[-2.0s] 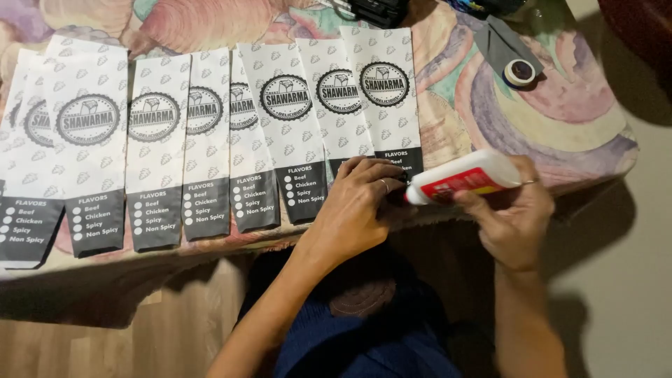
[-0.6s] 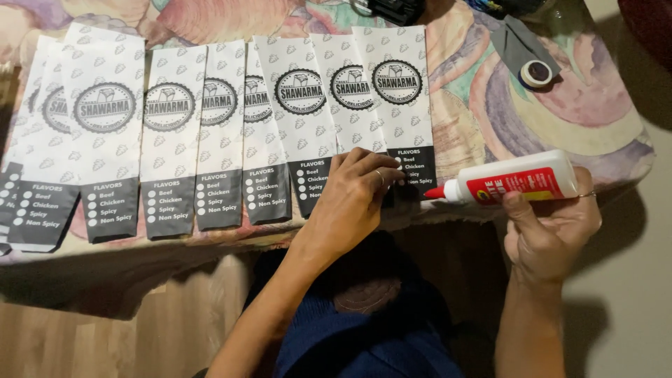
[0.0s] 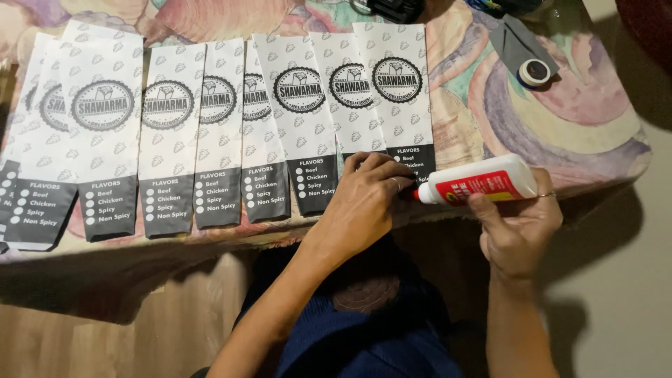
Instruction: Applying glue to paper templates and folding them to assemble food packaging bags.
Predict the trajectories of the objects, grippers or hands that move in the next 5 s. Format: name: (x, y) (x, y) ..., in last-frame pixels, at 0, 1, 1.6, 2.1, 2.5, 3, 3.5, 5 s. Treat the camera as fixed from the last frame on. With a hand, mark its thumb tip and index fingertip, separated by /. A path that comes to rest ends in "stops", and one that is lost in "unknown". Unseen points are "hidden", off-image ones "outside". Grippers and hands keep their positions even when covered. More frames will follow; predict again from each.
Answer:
white glue bottle with red cap: (475, 183) (460, 183) (436, 185) (444, 187) (444, 189) (445, 183) (361, 185) (351, 179)
left hand: (416, 206)/(414, 182) (373, 214)/(369, 188) (368, 213)/(367, 190) (365, 201)/(368, 184) (343, 192)/(371, 183) (317, 197)/(314, 192) (315, 228)/(314, 197) (260, 218)/(261, 200)
right hand: (474, 193)/(505, 181) (464, 192)/(496, 173) (438, 202)/(471, 178) (441, 195)/(473, 178) (444, 195)/(478, 186) (447, 194)/(485, 175) (356, 200)/(381, 171) (349, 191)/(378, 165)

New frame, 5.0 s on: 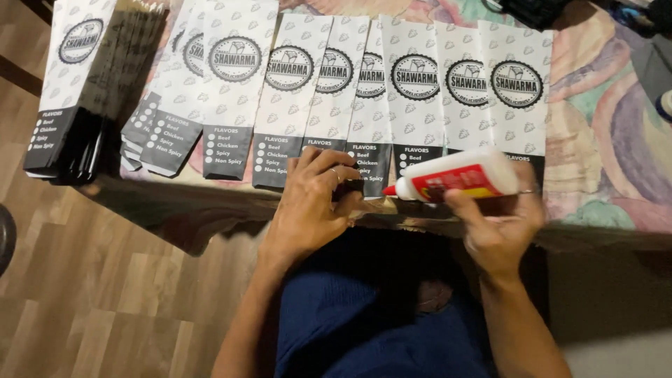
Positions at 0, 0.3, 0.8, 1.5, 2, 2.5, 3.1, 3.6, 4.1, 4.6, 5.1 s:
white glue bottle with red cap: (455, 177) (406, 174) (452, 181) (463, 181) (375, 170) (390, 166) (359, 171) (383, 166) (297, 163) (341, 158) (295, 161)
left hand: (354, 195)/(359, 179) (354, 208)/(358, 179) (359, 190)/(356, 177) (334, 174)/(352, 168) (309, 200)/(309, 172) (307, 188)/(307, 176) (291, 179)/(307, 173) (270, 172)/(269, 164) (264, 203)/(267, 171) (268, 188)/(271, 169) (252, 187)/(269, 170)
right hand: (451, 188)/(488, 169) (400, 190)/(428, 163) (449, 190)/(486, 172) (464, 187)/(500, 179) (368, 181)/(396, 154) (385, 172)/(411, 151) (354, 182)/(378, 159) (379, 175)/(411, 157) (290, 181)/(310, 154) (332, 176)/(360, 150) (289, 176)/(311, 151)

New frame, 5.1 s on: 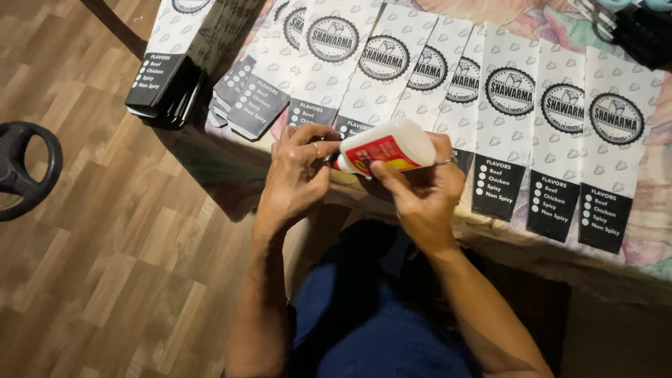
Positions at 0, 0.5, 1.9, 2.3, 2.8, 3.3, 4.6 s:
white glue bottle with red cap: (383, 149) (435, 156) (342, 125) (351, 128) (370, 131) outside outside
shawarma paper bag: (614, 150) (614, 150) (614, 150) (614, 150) (614, 150) (614, 150) (626, 161)
left hand: (325, 167)/(346, 153) (316, 162)/(349, 145) (291, 161)/(293, 139) (292, 151)/(292, 140) (272, 147)/(291, 137) (360, 138)/(363, 128) (606, 253)/(597, 248)
right hand: (373, 162)/(403, 142) (424, 166)/(460, 151) (332, 136)/(357, 109) (339, 141)/(367, 115) (364, 142)/(391, 118) outside (627, 257)/(633, 254)

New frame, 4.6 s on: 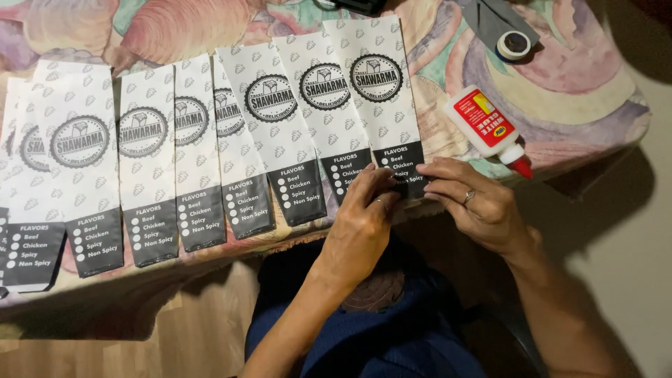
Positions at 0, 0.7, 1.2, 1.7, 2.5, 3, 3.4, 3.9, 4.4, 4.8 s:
left hand: (402, 198)/(395, 197) (398, 194)/(389, 191) (410, 190)/(393, 187) (391, 194)/(398, 189) (355, 212)/(351, 209) (349, 205)/(341, 212) (348, 209)/(336, 201) (349, 205)/(341, 190) (297, 225)/(287, 206) (297, 228)/(293, 225)
right hand: (419, 192)/(420, 187) (408, 176)/(421, 166) (414, 180)/(419, 167) (406, 180)/(405, 171) (372, 208)/(369, 202) (370, 194)/(381, 199) (369, 194)/(366, 184) (370, 197)/(364, 184) (351, 205)/(329, 200) (316, 220)/(311, 215)

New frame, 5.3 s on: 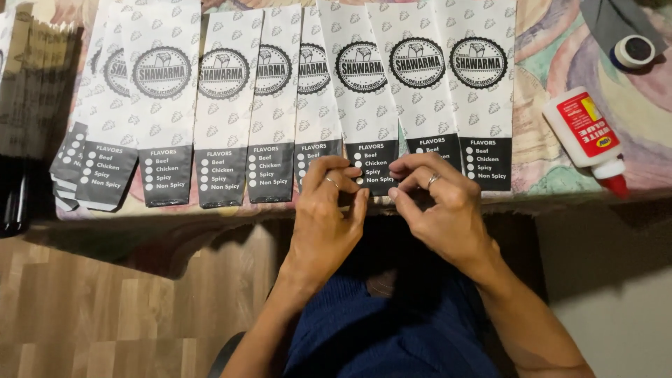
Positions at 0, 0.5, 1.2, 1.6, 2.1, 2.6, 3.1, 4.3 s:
shawarma paper bag: (316, 105) (316, 105) (316, 105) (316, 105) (316, 108) (315, 110) (312, 111) (301, 120)
left hand: (363, 190)/(355, 194) (349, 188)/(354, 184) (311, 200)/(303, 188) (311, 204)/(304, 187) (310, 197)/(306, 200) (310, 194)/(297, 190) (317, 186)/(295, 175) (255, 208)/(252, 205)
right hand: (388, 184)/(400, 193) (387, 187)/(387, 180) (397, 186)/(387, 179) (330, 201)/(323, 189) (332, 194)/(338, 197) (321, 190)/(323, 179) (333, 190)/(326, 176) (276, 207)/(276, 203)

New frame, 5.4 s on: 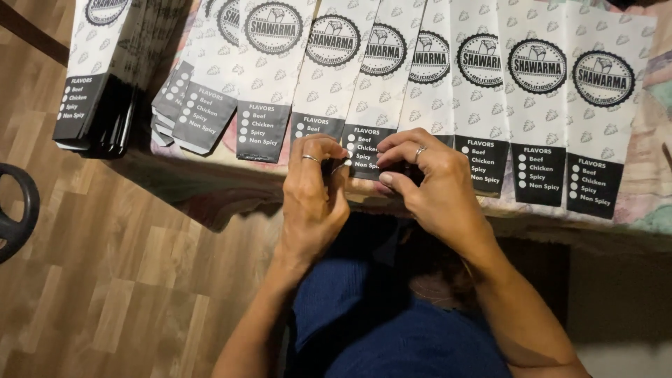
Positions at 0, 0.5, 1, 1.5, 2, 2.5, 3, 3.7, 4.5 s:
left hand: (340, 166)/(340, 157) (346, 163)/(339, 142) (298, 179)/(292, 155) (298, 175)/(297, 164) (294, 165)/(291, 164) (299, 157)/(285, 151) (303, 154)/(283, 140) (238, 169)/(245, 137) (250, 165)/(243, 146)
right hand: (379, 174)/(377, 167) (378, 176)/(376, 163) (351, 177)/(337, 174) (319, 182)/(323, 173) (321, 164)/(326, 167) (321, 160)/(321, 153) (324, 167)/(319, 150) (335, 168)/(305, 155) (275, 170)/(277, 159)

